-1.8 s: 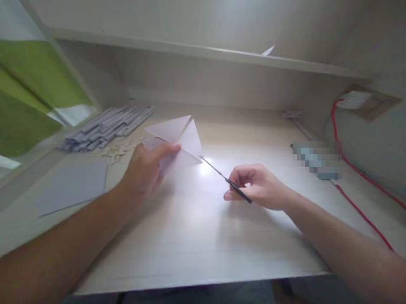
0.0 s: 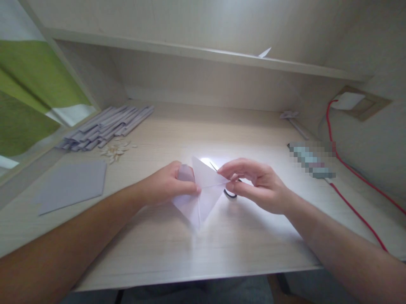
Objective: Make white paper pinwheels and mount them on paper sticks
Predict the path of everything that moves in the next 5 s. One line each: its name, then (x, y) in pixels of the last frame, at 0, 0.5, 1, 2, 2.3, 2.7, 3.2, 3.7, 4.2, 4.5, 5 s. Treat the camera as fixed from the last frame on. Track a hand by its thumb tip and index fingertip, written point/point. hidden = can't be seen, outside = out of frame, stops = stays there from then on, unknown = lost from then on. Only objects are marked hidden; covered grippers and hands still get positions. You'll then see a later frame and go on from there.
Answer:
white paper square with diagonal cuts: (200, 191) (200, 163) (193, 160) (198, 168) stops
left hand: (203, 192)/(200, 195) (195, 158)/(193, 154) (202, 164)/(200, 161) (207, 174)/(202, 174) (207, 174)/(200, 173) (207, 173)/(200, 173) (208, 174)/(203, 171) stops
right hand: (226, 185)/(219, 176) (227, 185)/(214, 169) (224, 189)/(207, 176) (220, 188)/(218, 188) (220, 185)/(219, 184) (222, 185)/(219, 184) (223, 187)/(222, 187) (223, 187)/(224, 186) (225, 187)/(224, 184) (224, 185)/(224, 183) (223, 182)/(225, 177)

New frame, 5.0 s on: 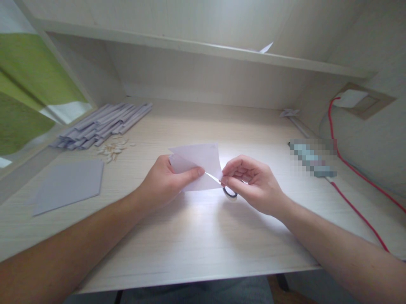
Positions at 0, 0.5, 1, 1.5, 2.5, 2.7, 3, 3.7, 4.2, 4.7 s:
white paper square with diagonal cuts: (197, 166) (198, 165) (186, 154) (185, 152) (186, 152) (186, 152) (183, 149) (176, 141) stops
black-handled scissors: (226, 184) (226, 184) (227, 178) (229, 178) (230, 171) (230, 173) (230, 168) (228, 173) stops
left hand: (208, 171)/(203, 169) (207, 170)/(202, 172) (196, 154)/(193, 150) (192, 154)/(191, 149) (193, 153)/(191, 151) (192, 153)/(191, 151) (190, 151)/(188, 144) (183, 143)/(178, 140) stops
right hand: (223, 181)/(225, 177) (223, 180)/(227, 177) (236, 185)/(243, 185) (241, 185)/(244, 187) (238, 176)/(240, 182) (238, 180)/(240, 183) (231, 177)/(235, 181) (223, 195)/(237, 185) stops

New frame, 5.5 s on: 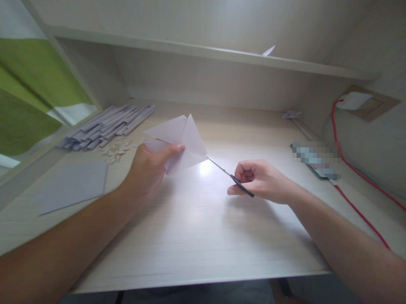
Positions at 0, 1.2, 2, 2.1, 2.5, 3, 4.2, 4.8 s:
white paper square with diagonal cuts: (180, 144) (201, 169) (206, 165) (205, 164) (203, 165) (208, 138) (206, 120) (205, 123)
black-handled scissors: (232, 177) (236, 164) stops
left hand: (186, 146)/(182, 141) (206, 172)/(204, 171) (214, 167)/(208, 171) (213, 167)/(208, 169) (210, 166)/(207, 170) (215, 140)/(213, 143) (213, 114)/(208, 122) (209, 118)/(204, 126)
right hand: (227, 195)/(242, 186) (222, 192)/(219, 181) (224, 181)/(224, 173) (224, 180)/(221, 173) (228, 181)/(224, 181) (220, 115)/(218, 114) (222, 114)/(217, 115) (222, 124)/(223, 129)

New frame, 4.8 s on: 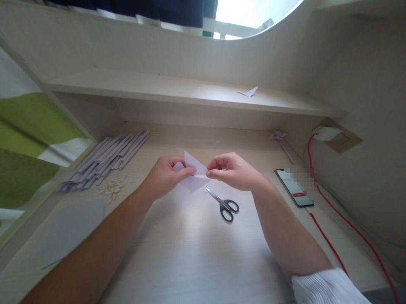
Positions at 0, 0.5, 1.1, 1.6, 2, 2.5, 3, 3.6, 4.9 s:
white paper square with diagonal cuts: (193, 173) (195, 172) (195, 185) (196, 185) (197, 186) (199, 172) (195, 177) (197, 185) (176, 197)
left hand: (197, 170)/(193, 173) (193, 163)/(192, 166) (200, 168)/(203, 167) (199, 170)/(203, 169) (199, 171)/(203, 171) (194, 171)/(189, 161) (197, 167)/(194, 166) (195, 169)/(197, 171) (174, 185)/(172, 187)
right hand: (208, 174)/(209, 177) (213, 166)/(210, 163) (201, 164)/(197, 161) (201, 167)/(200, 165) (204, 165)/(201, 166) (214, 154)/(215, 153) (198, 165)/(199, 155) (198, 167)/(194, 166) (190, 175)/(191, 176)

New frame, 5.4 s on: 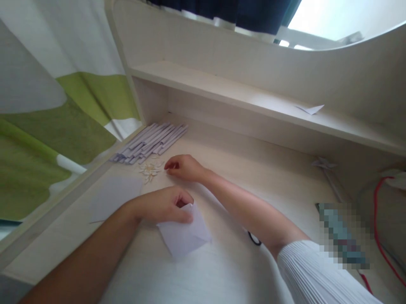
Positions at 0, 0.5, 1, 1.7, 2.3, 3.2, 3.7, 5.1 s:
white paper square with diagonal cuts: (184, 230) (181, 214) (181, 205) (184, 202) (217, 216) (226, 234) (218, 248) (222, 258)
small rolled paper pin: hidden hidden (155, 159) (178, 157) (251, 214) (241, 225) (230, 230) (231, 237)
left hand: (194, 223)/(190, 226) (188, 204)/(186, 208) (185, 194)/(184, 198) (188, 192)/(184, 195) (221, 205)/(217, 205) (227, 225)/(225, 211) (227, 229)/(228, 234) (230, 237)/(230, 242)
right hand: (169, 172)/(165, 171) (162, 158)/(157, 158) (158, 159)/(156, 160) (181, 155)/(177, 153) (254, 213)/(252, 210) (243, 226)/(240, 228) (233, 233)/(229, 234) (235, 239)/(230, 242)

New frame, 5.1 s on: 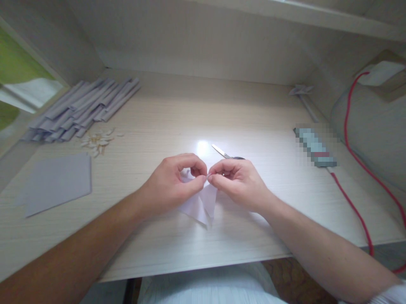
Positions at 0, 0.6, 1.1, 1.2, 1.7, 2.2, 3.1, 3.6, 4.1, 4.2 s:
white paper square with diagonal cuts: (199, 199) (197, 196) (197, 196) (197, 196) (198, 200) (196, 199) (199, 199) (207, 178) (207, 173) (203, 173)
small rolled paper pin: (207, 177) (210, 170) (210, 168) (211, 167) (210, 172) (209, 176) (206, 173) (222, 157) (230, 154) (226, 157)
left hand: (204, 177)/(206, 182) (203, 172)/(202, 177) (205, 173)/(203, 178) (205, 173)/(203, 177) (206, 174)/(203, 178) (207, 174)/(205, 178) (205, 169)/(202, 162) (199, 162)/(197, 155) (197, 158)/(191, 155) (194, 157)/(189, 155)
right hand: (211, 179)/(207, 182) (209, 169)/(207, 170) (209, 169)/(210, 166) (211, 167)/(209, 163) (213, 172)/(212, 170) (212, 175)/(211, 173) (210, 178)/(207, 171) (225, 158)/(223, 154) (230, 157)/(230, 151) (227, 160)/(229, 155)

